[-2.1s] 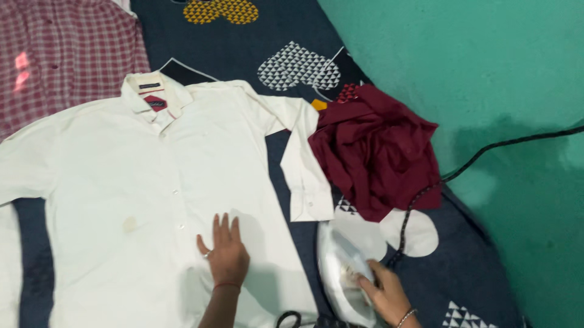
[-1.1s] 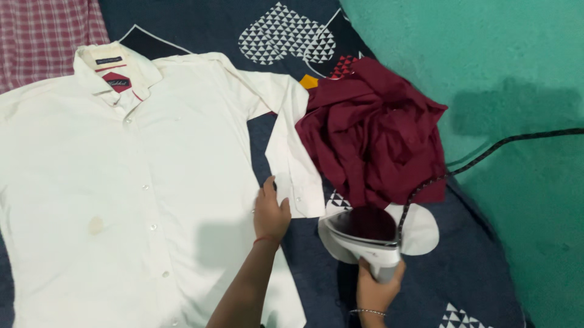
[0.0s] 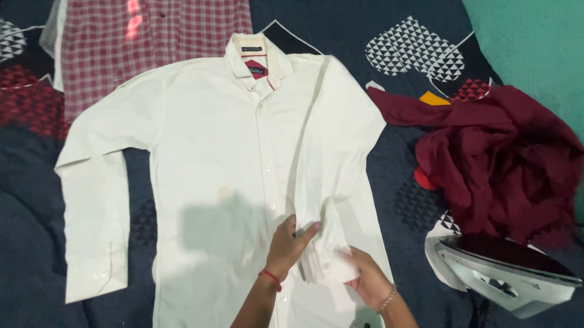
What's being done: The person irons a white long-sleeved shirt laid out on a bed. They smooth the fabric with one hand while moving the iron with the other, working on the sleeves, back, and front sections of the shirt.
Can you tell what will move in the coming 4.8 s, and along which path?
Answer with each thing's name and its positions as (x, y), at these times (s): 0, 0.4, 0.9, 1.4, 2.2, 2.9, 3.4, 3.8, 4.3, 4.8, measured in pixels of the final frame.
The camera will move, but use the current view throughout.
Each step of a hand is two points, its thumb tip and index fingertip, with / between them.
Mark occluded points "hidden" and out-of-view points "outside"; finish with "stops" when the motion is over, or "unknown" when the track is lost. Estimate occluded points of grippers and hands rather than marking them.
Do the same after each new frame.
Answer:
white long-sleeved shirt: (260, 196) (267, 202) (260, 225) (275, 216) (263, 217) (278, 216) (273, 214) (271, 219) stops
white and grey corded iron: (506, 278) (506, 278) (506, 278) (506, 278) (506, 278) (506, 278) (506, 278) (506, 278) (508, 269) (445, 216)
left hand: (316, 225)/(307, 228) (308, 268)/(300, 274) outside/(289, 314) (178, 286)/(160, 282) (126, 264)/(133, 252) (220, 296)/(202, 282) outside outside (299, 272)/(301, 263) (307, 230)/(299, 214)
right hand: (345, 256)/(331, 252) (339, 273)/(337, 277) (333, 326)/(355, 294) (265, 274)/(274, 243) (151, 252)/(159, 241) (250, 297)/(256, 290) outside (365, 326)/(380, 320) (475, 286)/(496, 300) (445, 231)/(459, 234)

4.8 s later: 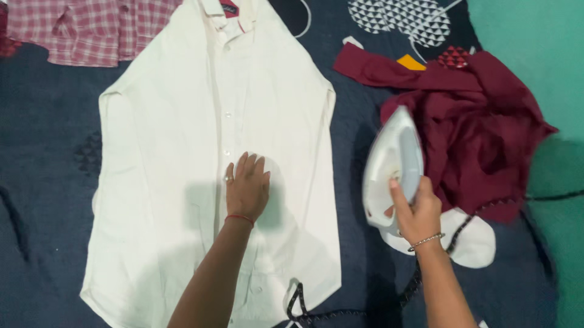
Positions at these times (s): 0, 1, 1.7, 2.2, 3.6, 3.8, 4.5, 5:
white and grey corded iron: (394, 171) (301, 121) (300, 67) (337, 135) (326, 133) (314, 206) (290, 249) (301, 253)
left hand: (267, 172)/(261, 157) (255, 165)/(258, 140) (257, 173)/(264, 145) (258, 168)/(262, 147) (256, 208)/(251, 178) (254, 204)/(249, 174) (248, 208)/(235, 177) (260, 324)/(263, 302)
right hand: (391, 185)/(404, 191) (296, 107)/(314, 121) (295, 52)/(310, 67) (335, 123)/(350, 136) (320, 129)/(333, 143) (313, 201)/(329, 207) (289, 238)/(308, 231) (295, 240)/(313, 245)

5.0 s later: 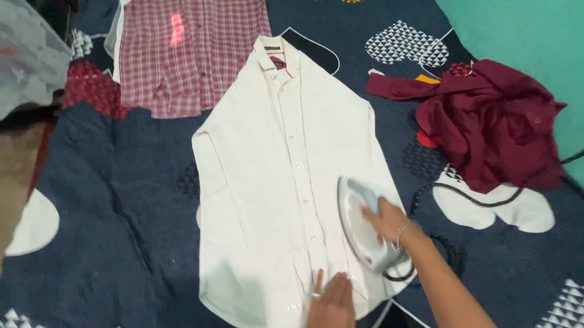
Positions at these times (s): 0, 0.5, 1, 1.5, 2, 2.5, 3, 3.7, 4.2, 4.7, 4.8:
white and grey corded iron: (369, 224) (339, 211) (268, 161) (263, 122) (254, 86) (233, 135) (241, 151) (257, 150) (233, 203) (226, 187) (260, 188)
left hand: (347, 297)/(345, 276) (292, 270)/(283, 257) (251, 207)/(252, 206) (236, 138)/(226, 120) (235, 135)/(225, 119) (221, 127)/(218, 121) (216, 123)/(212, 123) (215, 116)/(206, 112) (188, 181)/(185, 177) (196, 201)/(193, 192) (231, 201)/(229, 191)
right hand: (364, 207)/(378, 214) (334, 205)/(349, 206) (265, 162)/(283, 167) (269, 123)/(286, 130) (257, 84)/(273, 91) (243, 148)/(263, 150) (262, 153)/(279, 162) (266, 167)/(286, 170) (236, 226)/(256, 216) (239, 176)/(249, 185) (278, 182)/(283, 184)

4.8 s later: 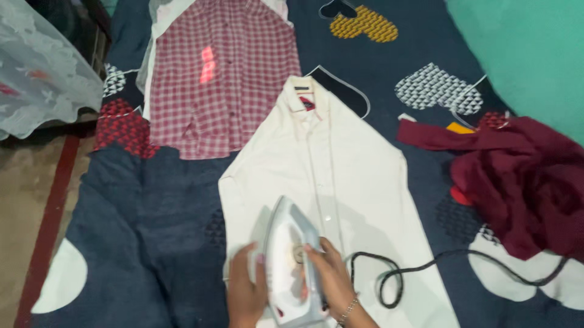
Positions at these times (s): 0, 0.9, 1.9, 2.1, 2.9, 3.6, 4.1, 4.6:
white long-sleeved shirt: (321, 219) (321, 219) (321, 219) (321, 219) (329, 186) (322, 169) (397, 258) hidden
white and grey corded iron: (294, 262) (480, 232) (509, 221) stops
left hand: (256, 260)/(253, 246) (370, 250)/(366, 238) (263, 327)/outside (269, 284)/(261, 278) (289, 96)/(282, 86) (292, 111)/(283, 67) (336, 161)/outside unknown
right hand: (309, 246)/(311, 244) (462, 255)/(473, 248) outside/(281, 296) (288, 293)/(288, 258) (343, 101)/(349, 92) (351, 106)/(353, 65) (510, 114)/outside unknown

